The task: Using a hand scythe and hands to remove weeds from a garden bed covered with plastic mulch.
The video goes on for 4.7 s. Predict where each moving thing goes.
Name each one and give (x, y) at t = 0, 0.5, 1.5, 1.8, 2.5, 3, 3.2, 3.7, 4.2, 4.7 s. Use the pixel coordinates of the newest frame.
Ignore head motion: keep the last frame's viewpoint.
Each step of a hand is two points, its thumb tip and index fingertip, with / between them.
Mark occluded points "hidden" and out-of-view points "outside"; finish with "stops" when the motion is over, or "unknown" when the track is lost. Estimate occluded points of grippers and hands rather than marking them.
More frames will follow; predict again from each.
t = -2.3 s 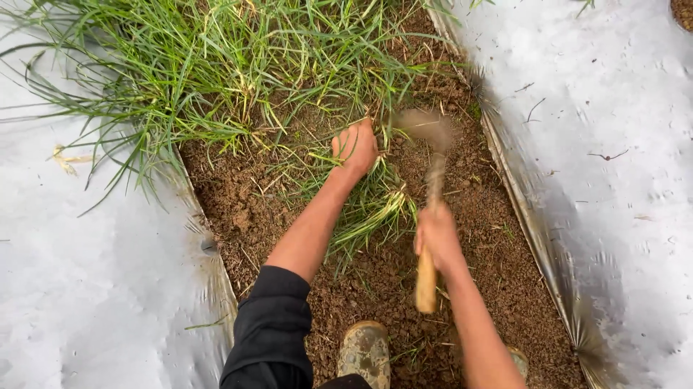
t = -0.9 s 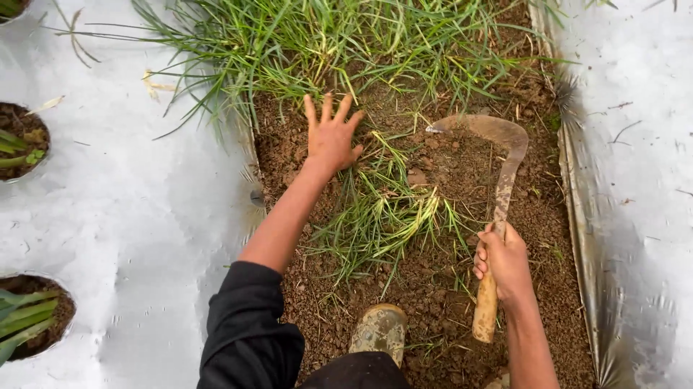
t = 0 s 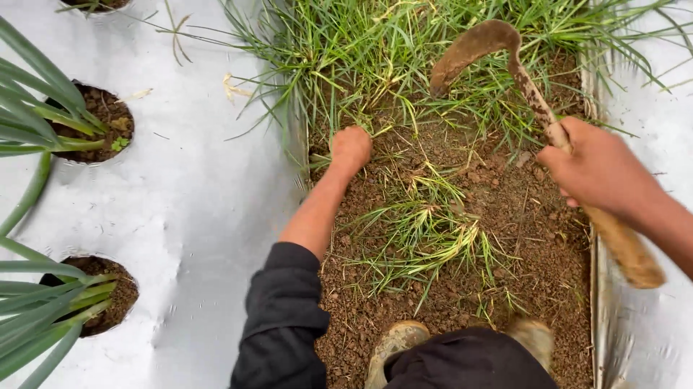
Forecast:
hand scythe with wooden handle: (547, 119) (482, 71) (513, 66) (450, 120) (473, 83) (450, 87) (423, 153) (452, 138) (476, 105) (445, 177)
left hand: (355, 147)/(353, 152) (365, 129)/(363, 143) (367, 137)/(368, 149) (365, 143)/(367, 156) (360, 150)/(360, 162) (377, 149)/(372, 160) (373, 148)/(370, 161) (401, 182)/(395, 191) (369, 160)/(375, 171) (369, 172)/(372, 191)
right hand: (545, 157)/(549, 166) (470, 121)/(464, 111) (473, 115)/(483, 88) (453, 155)/(446, 146) (458, 132)/(459, 132) (435, 136)/(432, 135) (435, 178)/(431, 176) (460, 166)/(459, 161) (461, 145)/(457, 147) (454, 198)/(449, 200)

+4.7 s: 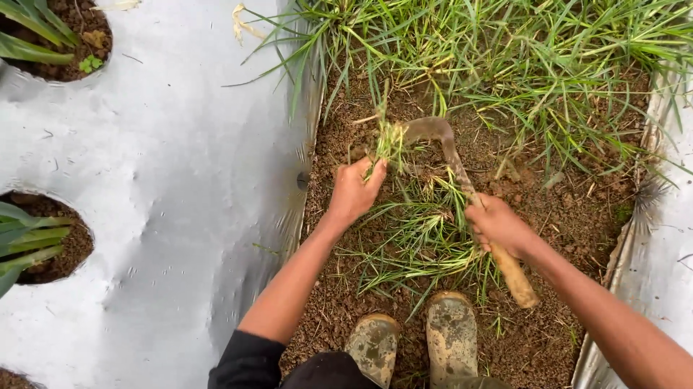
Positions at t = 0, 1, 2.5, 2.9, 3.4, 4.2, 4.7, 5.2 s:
hand scythe with wooden handle: (466, 186) (548, 168) (576, 267) (603, 246) (602, 200) (501, 231) (578, 197) (591, 215)
bunch of green grassy weeds: (428, 240) (428, 240) (468, 260) (442, 237) (448, 209) (439, 216) (435, 204) (433, 197)
left hand: (384, 163)/(382, 186) (409, 214)/(415, 191) (454, 299)/(495, 257) (424, 230)/(458, 231) (440, 215)/(446, 144) (432, 227)/(418, 194) (410, 199)/(421, 153) (426, 196)/(468, 191)
right hand: (470, 212)/(463, 211) (528, 198)/(526, 207) (567, 300)/(568, 306) (582, 276)/(580, 285) (576, 232)/(578, 236) (500, 260)/(493, 255) (566, 239)/(569, 244) (570, 241)/(570, 243)

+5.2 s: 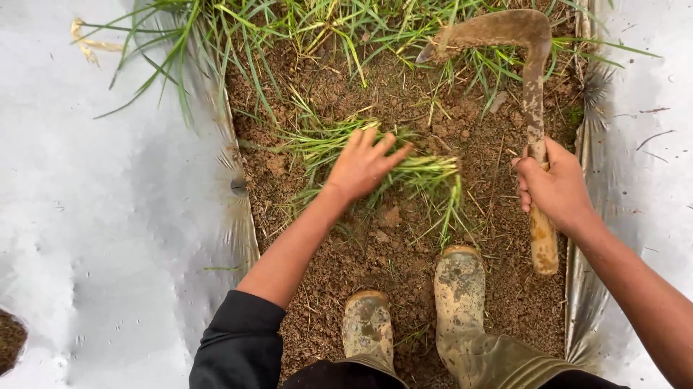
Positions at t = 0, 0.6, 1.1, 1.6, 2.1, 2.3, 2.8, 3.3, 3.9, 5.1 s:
hand scythe with wooden handle: (535, 130) (687, 37) (673, 86) outside outside (531, 96) (532, 104) (606, 72) (560, 99) (668, 70)
bunch of green grassy weeds: (379, 160) (356, 149) stops
left hand: (373, 161)/(413, 143) (460, 183)/(458, 130) (487, 65)/outside (444, 46)/(439, 42) (444, 56)/(434, 65) (444, 57)/(435, 65) (445, 66)/(433, 72) (446, 61)/(432, 71) (438, 65)/(427, 74) (439, 68)/(426, 73)
right hand: (522, 164)/(522, 167) (631, 69)/(643, 66) (620, 131)/(625, 133) (665, 59)/(681, 53) (642, 64)/(640, 62) (514, 125)/(508, 126) (511, 128)/(512, 130) (551, 100)/(543, 96) (534, 129)/(524, 129) (603, 81)/(606, 72)

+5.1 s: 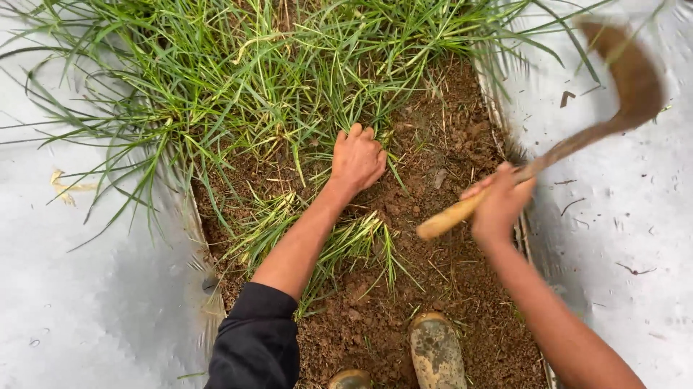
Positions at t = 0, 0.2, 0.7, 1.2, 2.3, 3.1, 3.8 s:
hand scythe with wooden handle: (552, 157) (449, 194) (471, 189) (445, 199) (459, 192) (461, 192) (641, 372)
bunch of green grassy weeds: (309, 238) (309, 238) (309, 238) (311, 243) (338, 240) (340, 248) (364, 296)
left hand: (380, 153)/(371, 157) (364, 160)/(356, 165) (311, 227)/(311, 228) (310, 280)/(280, 242) (380, 290)/(389, 234) (356, 266)/(357, 226) (382, 320)/(371, 273)
right hand: (505, 167)/(508, 157) (437, 218)/(435, 217) (450, 222)/(452, 222) (432, 235)/(434, 240) (443, 224)/(445, 227) (448, 216)/(449, 220) outside

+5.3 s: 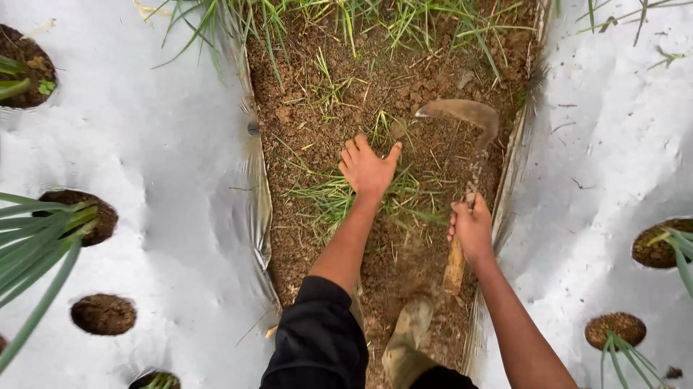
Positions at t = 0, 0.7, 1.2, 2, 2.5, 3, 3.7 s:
hand scythe with wooden handle: (474, 178) (436, 162) (434, 188) (449, 118) (444, 169) (476, 163) (469, 163)
left hand: (397, 146)/(362, 138) (371, 126)/(366, 132) (358, 136)/(353, 137) (332, 118)/(330, 110) (332, 162)/(325, 139) (375, 199)/(391, 187) (384, 220)/(378, 178)
right hand: (457, 205)/(456, 206) (431, 182)/(426, 184) (430, 206)/(426, 211) (429, 145)/(428, 144) (444, 191)/(441, 186) (466, 183)/(465, 184) (459, 182)/(460, 183)

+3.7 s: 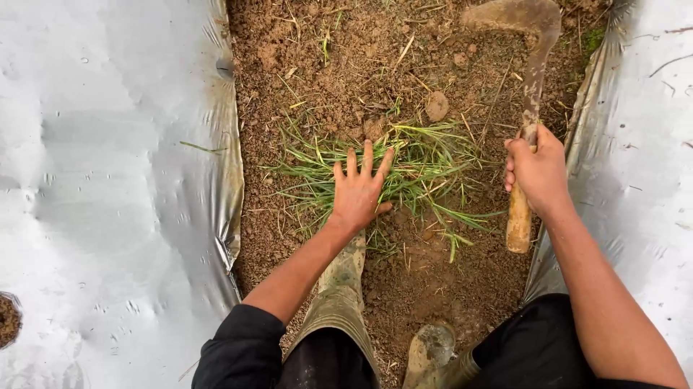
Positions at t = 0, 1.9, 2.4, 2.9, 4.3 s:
hand scythe with wooden handle: (531, 113) hidden hidden outside outside
bunch of green grassy weeds: (379, 173) hidden hidden hidden outside

